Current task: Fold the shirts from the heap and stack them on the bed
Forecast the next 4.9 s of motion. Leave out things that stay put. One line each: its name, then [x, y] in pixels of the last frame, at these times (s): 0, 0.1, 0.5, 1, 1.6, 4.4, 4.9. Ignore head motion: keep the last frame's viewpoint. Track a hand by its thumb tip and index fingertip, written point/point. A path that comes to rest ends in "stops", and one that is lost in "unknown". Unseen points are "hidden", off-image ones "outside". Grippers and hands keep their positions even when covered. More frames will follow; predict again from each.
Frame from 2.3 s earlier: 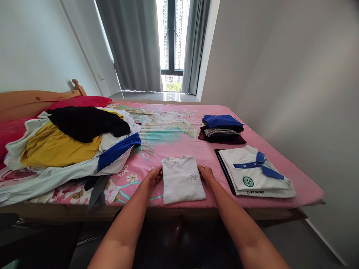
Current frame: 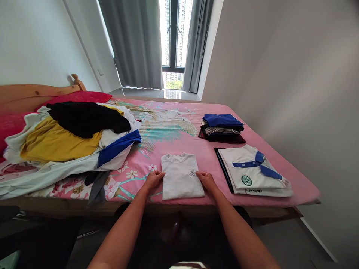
right hand: [197, 172]/[201, 178] [197, 172]/[202, 178] [197, 175]/[201, 181] [199, 187]/[206, 194] [199, 188]/[204, 194] unknown

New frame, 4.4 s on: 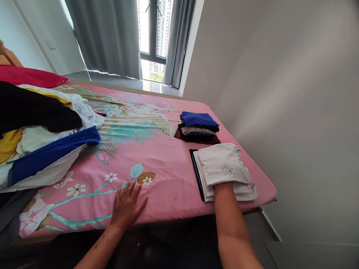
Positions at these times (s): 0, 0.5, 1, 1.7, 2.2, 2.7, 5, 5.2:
left hand: [144, 198]/[141, 185] [144, 198]/[141, 186] [145, 198]/[141, 185] [145, 198]/[141, 185] [146, 198]/[142, 185] [145, 198]/[141, 186] [144, 209]/[138, 194] [130, 204]/[131, 193]

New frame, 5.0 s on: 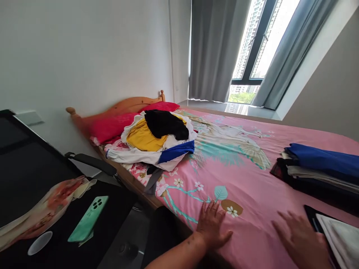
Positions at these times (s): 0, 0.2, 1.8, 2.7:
black shirt: [165, 123] [165, 123] [217, 208] [242, 227]
left hand: [234, 233]/[227, 211] [222, 217]/[222, 206] outside [191, 198]/[200, 188]

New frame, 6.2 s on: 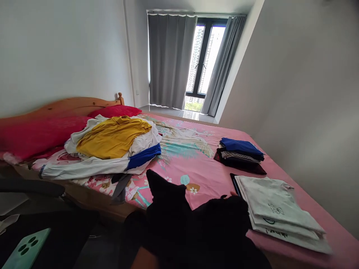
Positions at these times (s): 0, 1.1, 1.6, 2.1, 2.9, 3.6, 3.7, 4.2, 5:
black shirt: hidden [202, 225] [198, 213] [204, 214] [196, 188] [197, 198] [199, 198] [220, 214] [188, 176]

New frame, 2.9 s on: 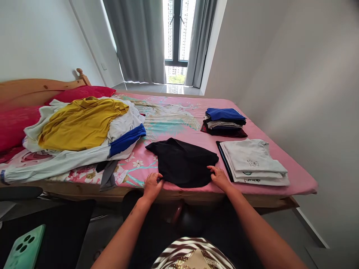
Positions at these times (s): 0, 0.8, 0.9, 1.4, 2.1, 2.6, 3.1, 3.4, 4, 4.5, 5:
black shirt: [183, 161] [183, 170] [185, 170] [194, 184] [171, 152] [167, 163] stops
left hand: [162, 180]/[162, 176] [153, 191]/[152, 185] [149, 188]/[148, 181] [113, 144]/[103, 123] [130, 127]/[130, 124] [148, 198]/[147, 197] [160, 198]/[158, 201] [161, 197]/[160, 195] [163, 198]/[161, 200] [167, 199]/[168, 198] [167, 206]/[165, 214]
right hand: [214, 175]/[207, 167] [222, 182]/[221, 177] [229, 180]/[228, 174] [297, 145]/[297, 124] [181, 201]/[178, 181] [200, 175]/[197, 174] [209, 174]/[210, 177] [209, 175]/[210, 175] [213, 176]/[212, 172] [201, 178]/[202, 176] [211, 173]/[210, 175]

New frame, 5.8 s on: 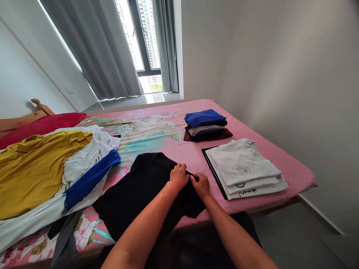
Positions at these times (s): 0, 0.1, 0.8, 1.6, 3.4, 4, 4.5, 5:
black shirt: [145, 191] [145, 190] [148, 189] [147, 190] [172, 239] [166, 198] [164, 202] [165, 205]
left hand: [188, 174]/[187, 169] [186, 174]/[185, 168] [177, 170]/[178, 176] [186, 167]/[183, 164] [86, 207]/[99, 199] [122, 234]/[122, 230] [123, 242]/[122, 231] [123, 252]/[121, 243]
right hand: [192, 176]/[193, 179] [192, 175]/[193, 179] [194, 174]/[196, 179] [196, 172]/[196, 175] [210, 133]/[206, 134] [210, 219]/[213, 214] [201, 228]/[204, 227] [206, 235]/[207, 235]

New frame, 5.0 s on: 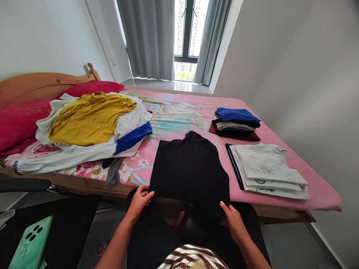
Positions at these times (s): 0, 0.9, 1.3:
left hand: [155, 191]/[150, 186] [160, 142]/[161, 140] unknown
right hand: [220, 202]/[219, 205] [219, 159]/[219, 158] [218, 158]/[219, 157]

